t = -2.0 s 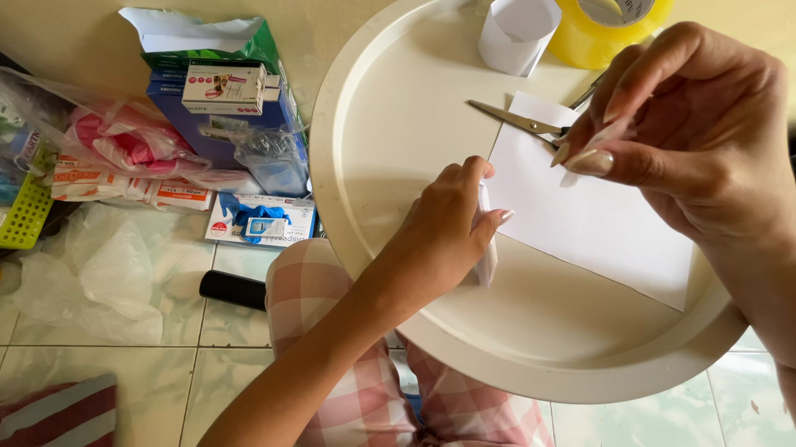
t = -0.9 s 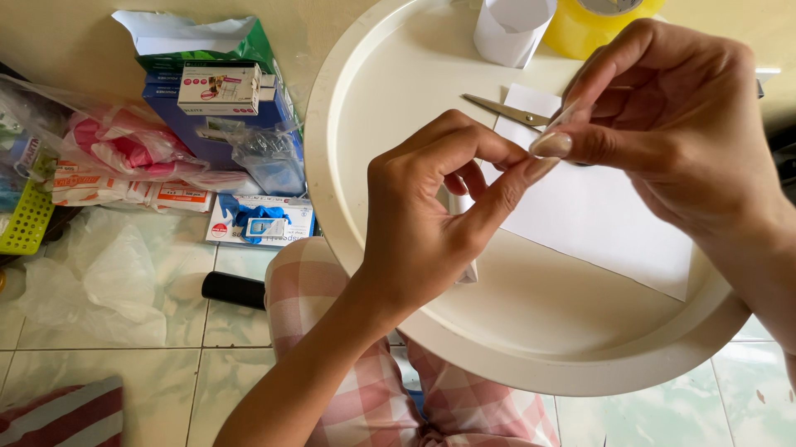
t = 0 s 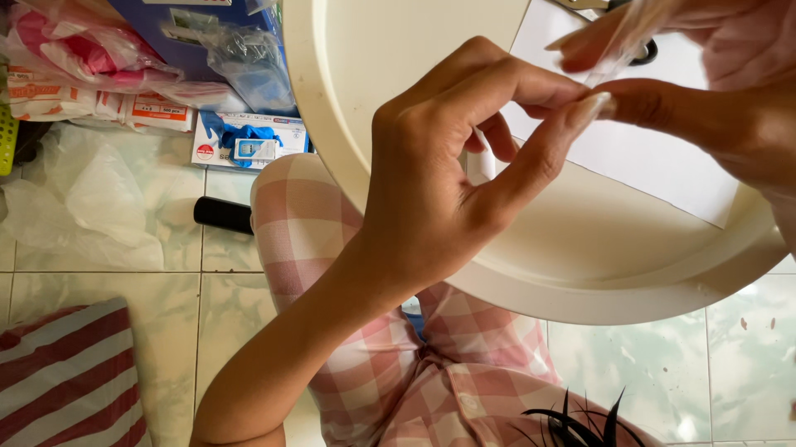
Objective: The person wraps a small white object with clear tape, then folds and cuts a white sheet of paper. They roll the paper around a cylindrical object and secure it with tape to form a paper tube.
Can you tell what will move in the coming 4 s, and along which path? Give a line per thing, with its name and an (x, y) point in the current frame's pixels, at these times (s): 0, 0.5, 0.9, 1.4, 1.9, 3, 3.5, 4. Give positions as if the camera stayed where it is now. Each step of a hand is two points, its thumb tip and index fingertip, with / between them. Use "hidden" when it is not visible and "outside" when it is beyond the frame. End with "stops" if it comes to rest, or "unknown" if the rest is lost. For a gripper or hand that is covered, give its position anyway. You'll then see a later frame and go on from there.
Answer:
small white paper-wrapped roll: (481, 159) (486, 150) (569, 136) outside outside outside (765, 353) (729, 184)
strip of clear tape: (619, 52) (756, 4) outside hidden outside (672, 111) (701, 162) hidden
left hand: (587, 113)/(583, 116) (460, 175)/(534, 136) (549, 145)/(570, 129) outside outside outside/(783, 339) outside/(765, 368) (795, 242)/(734, 184)
right hand: (576, 105)/(595, 63) (708, 89)/(719, 57) (724, 136)/outside unknown

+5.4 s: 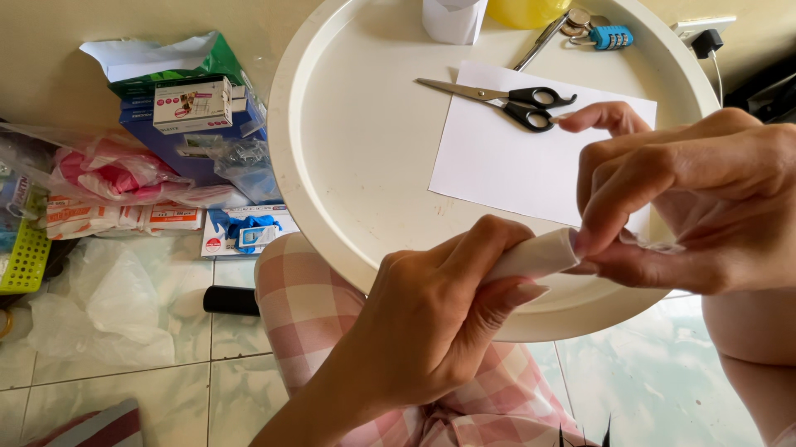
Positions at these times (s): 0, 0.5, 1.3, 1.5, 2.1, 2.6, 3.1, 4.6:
small white paper-wrapped roll: (532, 257) (565, 272) (529, 274) (521, 279) (503, 276) (482, 304) (490, 313) (434, 312)
strip of clear tape: (653, 246) (693, 281) (612, 251) (599, 249) hidden hidden hidden hidden
left hand: (528, 280)/(525, 255) (554, 313)/(563, 244) (528, 296)/(555, 273) (518, 306)/(532, 273) (495, 298)/(521, 290) (497, 316)/(499, 313) (498, 320)/(505, 326) (361, 371)/(462, 321)
right hand: (572, 258)/(594, 246) (619, 274)/(629, 288) (572, 289)/(568, 256) (563, 290)/(534, 243) (547, 286)/(546, 262) (536, 294)/(521, 275) (546, 306)/(545, 304) (455, 355)/(428, 305)

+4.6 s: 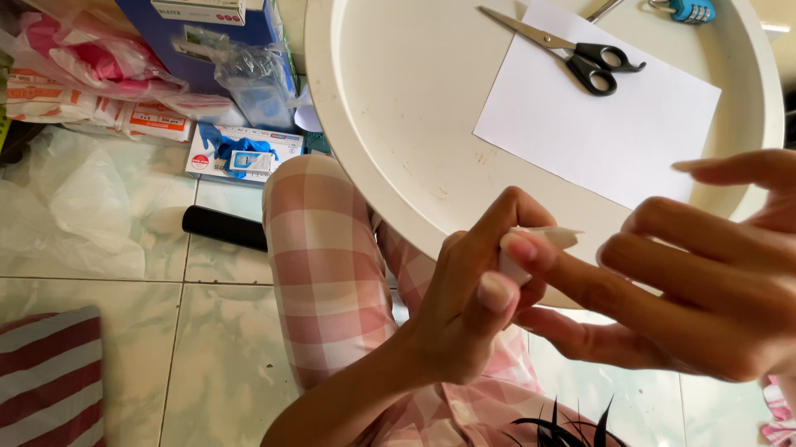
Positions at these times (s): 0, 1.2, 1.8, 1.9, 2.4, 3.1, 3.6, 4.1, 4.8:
small white paper-wrapped roll: (529, 248) (555, 253) (508, 172) (536, 171) (570, 218) (572, 229) (602, 263) (559, 244) (617, 332)
strip of clear tape: hidden hidden (684, 152) (666, 151) (675, 164) (687, 182) (725, 169) (694, 206) (681, 206)
left hand: (497, 288)/(548, 266) (536, 251)/(592, 266) (606, 186)/(589, 159) (638, 174)/(634, 133) (641, 197)/(671, 137) (615, 217)/(657, 157) (657, 208)/(662, 173) (613, 240)/(594, 217) (677, 297)/(618, 251)
right hand: (525, 302)/(510, 242) (714, 296)/(694, 249) (666, 202)/outside (646, 208)/outside (622, 163)/(793, 4) (644, 195)/outside (656, 186)/outside (680, 245)/(693, 137) (702, 196)/(690, 191)

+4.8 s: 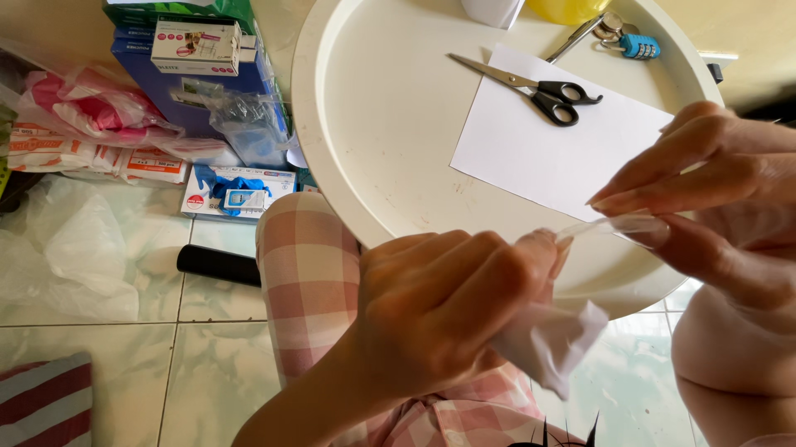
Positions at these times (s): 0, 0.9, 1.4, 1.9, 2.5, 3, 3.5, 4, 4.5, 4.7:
small white paper-wrapped roll: (547, 339) (558, 294) (524, 258) (537, 280) (496, 242) (516, 215) (529, 218) (537, 237) (546, 264) (523, 263)
strip of clear tape: (603, 227) (625, 210) (567, 220) (574, 213) (556, 197) (660, 204) (574, 232) (567, 237) (576, 264) (551, 261)
left hand: (587, 305)/(547, 269) (583, 283)/(553, 258) (535, 272)/(515, 241) (551, 264)/(520, 252) (506, 245)/(518, 219) (554, 283)/(497, 222) (579, 282)/(482, 216) (598, 304)/(486, 236) (637, 297)/(506, 255) (601, 274)/(502, 257)
right hand: (631, 216)/(620, 212) (678, 183)/(710, 169) (573, 216)/(583, 195) (586, 181)/(584, 188) (581, 197)/(597, 187) (669, 199)/(677, 180) (582, 218)/(599, 215) (570, 235)/(587, 215) (603, 260)/(571, 241) (583, 230)/(555, 238)

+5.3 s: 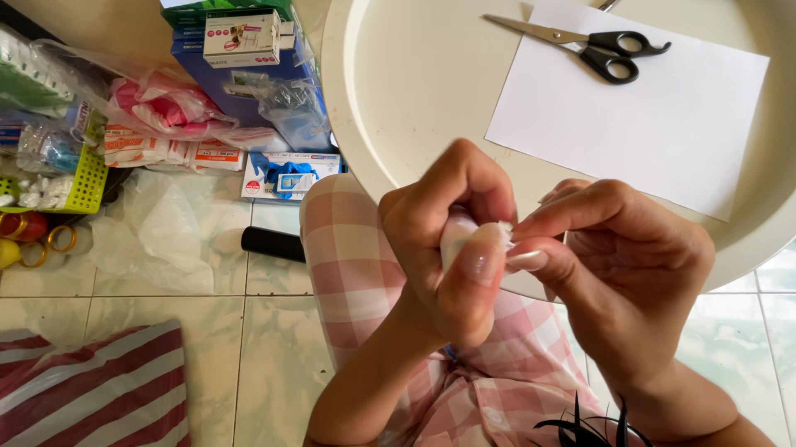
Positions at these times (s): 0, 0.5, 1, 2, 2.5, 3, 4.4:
small white paper-wrapped roll: (466, 238) (469, 240) (464, 207) (433, 246) (418, 279) (410, 283) (361, 261)
strip of clear tape: (500, 236) (496, 249) (469, 197) (433, 237) (404, 280) (392, 281) (341, 229)
left hand: (496, 228)/(495, 231) (457, 253)/(440, 96) (440, 181)/(471, 83) (395, 225)/(453, 107) (360, 270)/(456, 140) (335, 289)/(449, 222) (351, 254)/(412, 186)
right hand: (519, 252)/(534, 241) (497, 244)/(512, 239) (539, 219)/(570, 201) (483, 298)/(508, 242) (514, 296)/(498, 237) (441, 270)/(460, 267) (468, 216)/(441, 209)

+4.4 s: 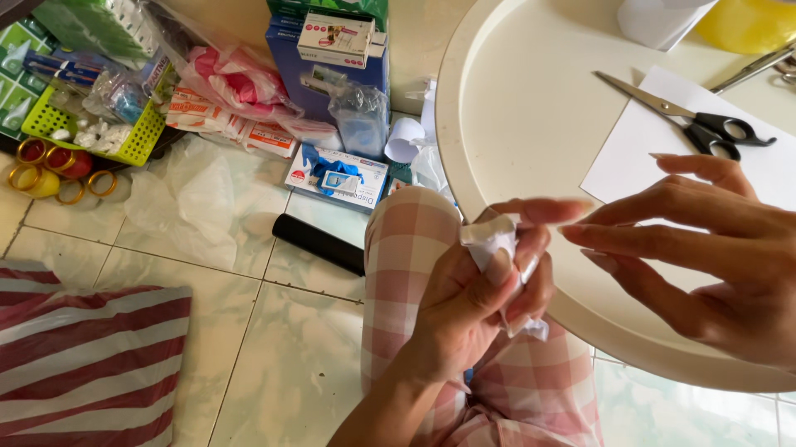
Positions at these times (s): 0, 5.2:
small white paper-wrapped roll: (504, 271) (504, 301)
left hand: (515, 262)/(561, 211) (529, 247)/(538, 271)
right hand: (596, 251)/(576, 239) (569, 282)/(553, 256)

